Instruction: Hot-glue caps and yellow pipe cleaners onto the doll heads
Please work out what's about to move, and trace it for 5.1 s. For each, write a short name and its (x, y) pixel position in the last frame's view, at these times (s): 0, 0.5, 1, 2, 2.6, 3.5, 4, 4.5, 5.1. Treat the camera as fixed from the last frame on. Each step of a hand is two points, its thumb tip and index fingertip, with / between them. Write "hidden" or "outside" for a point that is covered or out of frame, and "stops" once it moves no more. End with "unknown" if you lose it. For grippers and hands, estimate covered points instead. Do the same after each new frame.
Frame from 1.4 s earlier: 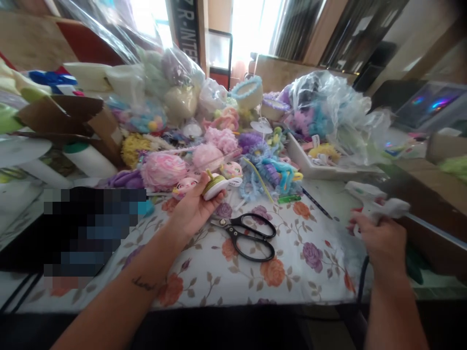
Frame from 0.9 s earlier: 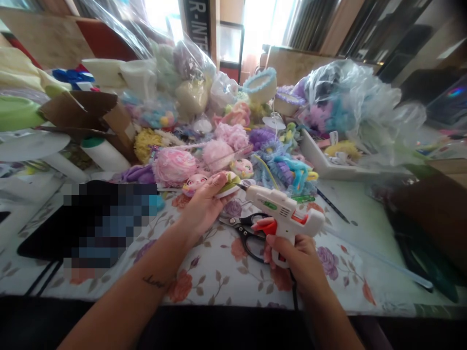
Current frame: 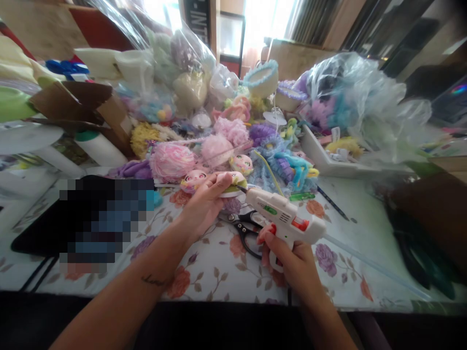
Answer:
doll head with white cap and yellow pipe cleaner: (231, 183) (230, 181) (231, 182) (229, 181) (227, 180) (226, 178) (232, 181) (235, 185) (242, 202)
white hot glue gun: (286, 220) (285, 220) (287, 219) (285, 221) (284, 222) (286, 216) (400, 211) (396, 206) (396, 208)
left hand: (231, 172)/(237, 176) (230, 172)/(235, 176) (232, 173)/(237, 177) (227, 169)/(233, 173) (228, 170)/(233, 172) (226, 168)/(232, 169) (226, 171)/(233, 172) (230, 174)/(235, 175) (246, 190)/(251, 188)
right hand: (263, 229)/(261, 242) (263, 232)/(263, 243) (264, 230)/(265, 245) (262, 233)/(264, 244) (262, 232)/(265, 245) (266, 226)/(259, 227) (373, 217)/(368, 223) (376, 217)/(385, 230) (255, 212)/(248, 176)

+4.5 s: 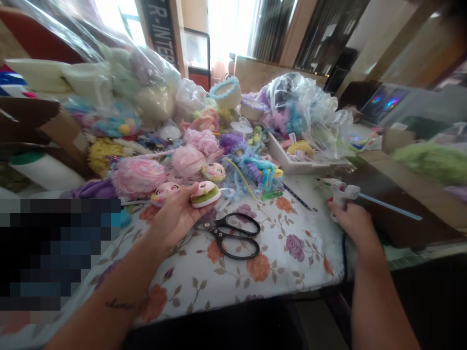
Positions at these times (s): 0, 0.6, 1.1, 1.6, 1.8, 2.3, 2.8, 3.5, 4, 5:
doll head with white cap and yellow pipe cleaner: (206, 193) (213, 208) (229, 194) (229, 197) (230, 195) (230, 196) (226, 193) (226, 195) (228, 196) (230, 198)
left hand: (200, 184)/(204, 184) (215, 196)/(220, 194) (216, 196)/(220, 183) (230, 213)/(223, 186) (224, 209)/(223, 188) (223, 208)/(222, 187) (211, 199)/(219, 187) (211, 199)/(220, 189) (214, 202)/(222, 190) (218, 205)/(226, 192)
right hand: (329, 205)/(336, 214) (224, 216)/(216, 183) (225, 204)/(231, 180) (224, 211)/(235, 187) (224, 209)/(235, 185) (220, 210)/(235, 187) (225, 204)/(229, 186) (224, 206)/(230, 188) (223, 205)/(232, 190) (224, 205)/(234, 192)

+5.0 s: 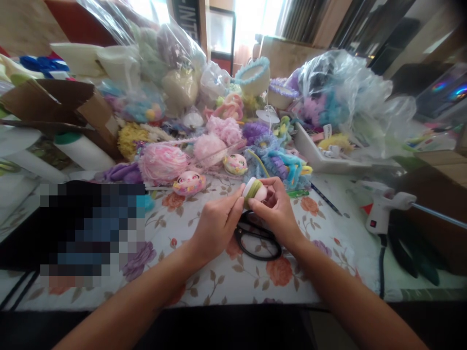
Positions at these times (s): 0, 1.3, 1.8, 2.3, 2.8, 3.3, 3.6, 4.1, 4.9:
doll head with white cap and yellow pipe cleaner: (255, 193) (251, 198) (253, 196) (254, 194) (248, 192) (248, 192) (247, 193) (245, 199) (249, 194)
left hand: (242, 200)/(250, 187) (245, 197)/(243, 191) (248, 193)/(249, 176) (251, 203)/(250, 181) (244, 198)/(245, 178) (246, 200)/(247, 180) (245, 199)/(247, 181) (249, 204)/(251, 189) (225, 178)/(232, 184)
right hand: (248, 201)/(259, 187) (246, 211)/(251, 192) (248, 207)/(254, 189) (248, 206)/(256, 189) (246, 204)/(251, 185) (256, 190)/(253, 186) (261, 185)/(250, 183) (246, 201)/(244, 183) (261, 183)/(256, 186)

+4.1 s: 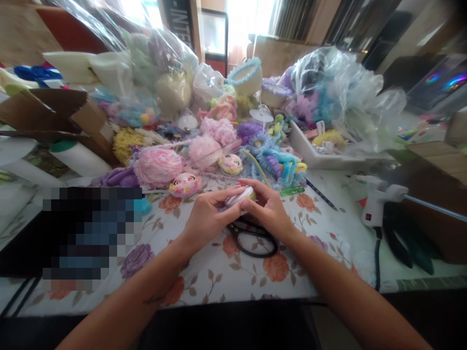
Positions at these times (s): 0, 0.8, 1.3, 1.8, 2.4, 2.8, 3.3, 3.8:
doll head with white cap and yellow pipe cleaner: (239, 198) (243, 193) (244, 190) (244, 188) (241, 195) (236, 193) (232, 186) (230, 185)
left hand: (244, 203)/(245, 188) (218, 178)/(225, 184) (235, 189)/(228, 182) (239, 199)/(232, 176) (245, 200)/(245, 181) (241, 197)/(239, 181) (236, 193)/(230, 176) (231, 195)/(225, 174)
right hand: (239, 200)/(238, 182) (254, 182)/(250, 185) (256, 182)/(252, 183) (256, 181)/(253, 180) (248, 189)/(245, 188) (250, 186)/(241, 185) (256, 183)/(248, 177) (241, 195)/(241, 197)

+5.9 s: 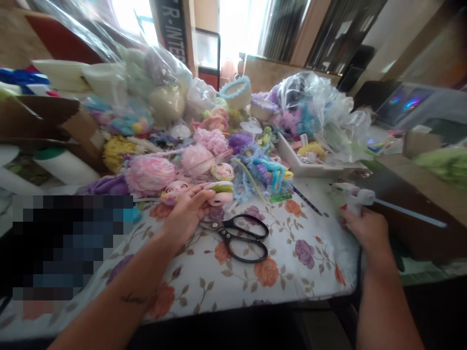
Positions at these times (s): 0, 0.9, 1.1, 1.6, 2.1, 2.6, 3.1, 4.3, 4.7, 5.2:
white hot glue gun: (355, 199) (265, 216) (264, 216) (264, 216) (266, 216) (268, 215) (280, 219) (348, 201) stops
left hand: (216, 190)/(218, 187) (216, 192)/(220, 186) (217, 193)/(220, 185) (217, 193)/(221, 185) (217, 193)/(220, 184) (215, 193)/(218, 185) (216, 191)/(213, 180) (219, 194)/(213, 181) (222, 196)/(211, 175) (224, 199)/(213, 176)
right hand: (340, 209)/(351, 218) (249, 230)/(245, 241) (248, 229)/(244, 243) (247, 230)/(247, 248) (250, 230)/(249, 247) (251, 229)/(251, 246) (271, 234)/(275, 246) (265, 199)/(263, 203) (234, 199)/(232, 199) (235, 199)/(231, 202)

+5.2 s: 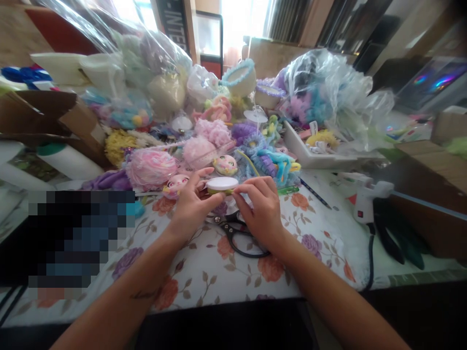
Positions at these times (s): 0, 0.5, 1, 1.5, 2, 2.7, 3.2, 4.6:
right hand: (237, 193)/(234, 196) (237, 190)/(237, 198) (235, 187)/(242, 183) (235, 190)/(232, 178) (238, 193)/(236, 178) (234, 192)/(234, 176) (235, 192)/(234, 177) (240, 196)/(237, 181)

